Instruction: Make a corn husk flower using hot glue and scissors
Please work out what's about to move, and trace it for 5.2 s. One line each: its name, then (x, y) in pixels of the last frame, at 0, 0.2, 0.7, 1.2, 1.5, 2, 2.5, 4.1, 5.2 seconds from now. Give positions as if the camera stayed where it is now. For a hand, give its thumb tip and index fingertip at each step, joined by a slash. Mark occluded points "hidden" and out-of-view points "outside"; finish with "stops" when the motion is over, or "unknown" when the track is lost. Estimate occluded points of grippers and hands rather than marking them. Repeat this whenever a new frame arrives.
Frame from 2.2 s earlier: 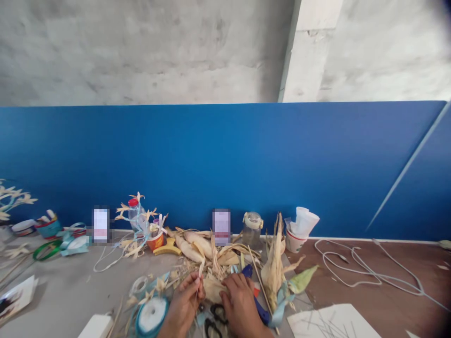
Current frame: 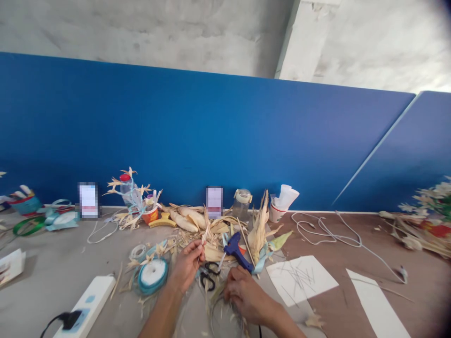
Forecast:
left hand: (203, 246)/(205, 243) (204, 246)/(204, 244) (200, 244)/(202, 242) (201, 244)/(202, 241) (201, 244)/(202, 241) (202, 245)/(204, 242) (203, 245)/(204, 242) (211, 250)/(210, 249) (212, 250)/(211, 251)
right hand: (235, 298)/(224, 304) (233, 303)/(224, 307) (224, 287)/(216, 292) (229, 285)/(223, 290) (229, 281)/(221, 283) (230, 280)/(226, 284) (230, 275)/(227, 281) unknown

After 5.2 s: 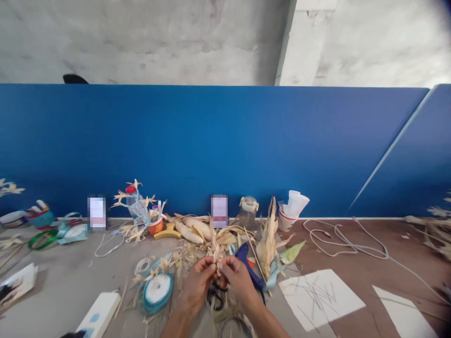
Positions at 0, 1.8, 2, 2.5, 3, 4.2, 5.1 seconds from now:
right hand: (218, 263)/(221, 269) (221, 261)/(222, 263) (223, 260)/(224, 260) (224, 262)/(227, 253) (223, 261)/(225, 262) (225, 263)/(225, 264) (226, 265)/(222, 266)

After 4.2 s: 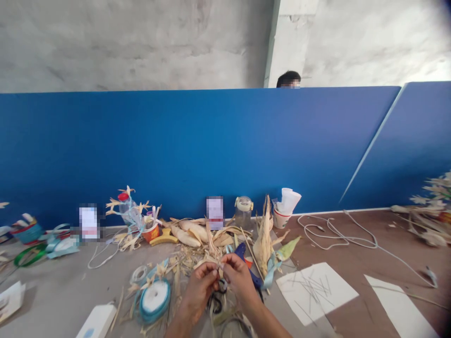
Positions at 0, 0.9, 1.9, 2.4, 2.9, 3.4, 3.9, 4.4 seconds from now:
small corn husk flower: (217, 263) (217, 262) (214, 257) (212, 255) (205, 254) stops
left hand: (222, 270)/(221, 272) (221, 271)/(220, 273) (217, 264)/(215, 274) (214, 263)/(213, 272) (205, 258)/(203, 266) stops
right hand: (222, 265)/(223, 266) (224, 267)/(220, 269) (225, 264)/(222, 258) (223, 265)/(220, 262) (231, 281)/(225, 285) (244, 300)/(235, 306) (241, 301)/(233, 301) (234, 289)/(227, 292)

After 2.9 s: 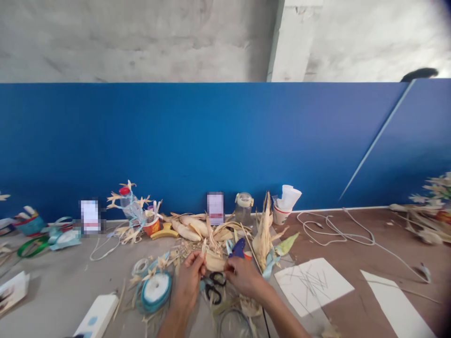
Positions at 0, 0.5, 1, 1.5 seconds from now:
right hand: (229, 274)/(224, 277) (242, 291)/(233, 297) (240, 292)/(231, 293) (233, 281)/(226, 284)

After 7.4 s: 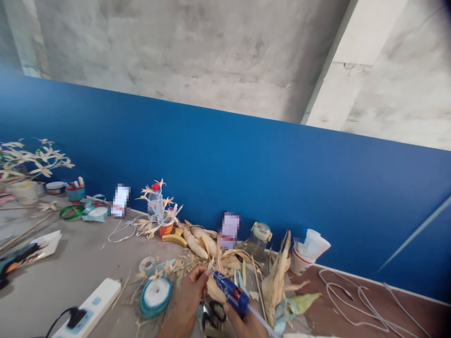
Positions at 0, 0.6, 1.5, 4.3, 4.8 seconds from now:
right hand: (227, 301)/(228, 295) (224, 296)/(222, 293) (225, 301)/(223, 298) (228, 297)/(226, 297) (241, 309)/(237, 297)

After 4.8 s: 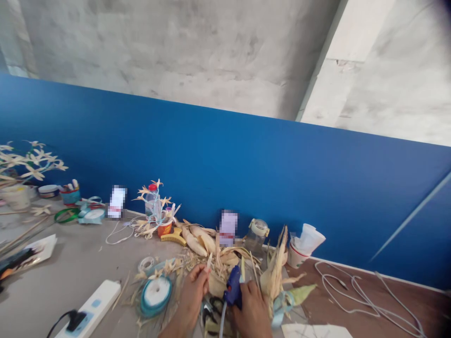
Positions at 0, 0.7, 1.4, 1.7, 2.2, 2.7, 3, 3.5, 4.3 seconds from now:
small corn husk flower: (209, 263) (214, 265) (217, 262) (216, 262) (216, 263) stops
blue hot glue gun: (233, 286) (226, 299) stops
left hand: (210, 265)/(209, 275) (213, 267)/(212, 278) (218, 269)/(215, 280) (217, 269)/(214, 278) (216, 272)/(212, 282) (217, 276)/(211, 284) (218, 277)/(211, 285) (218, 276)/(214, 281) (219, 276)/(214, 282)
right hand: (241, 304)/(236, 292) (227, 279)/(223, 279) (218, 269)/(216, 276) (220, 267)/(218, 273) (217, 274)/(215, 274) (215, 277)/(217, 278) (215, 278)/(217, 280) (216, 274)/(218, 278) (219, 276)/(219, 277)

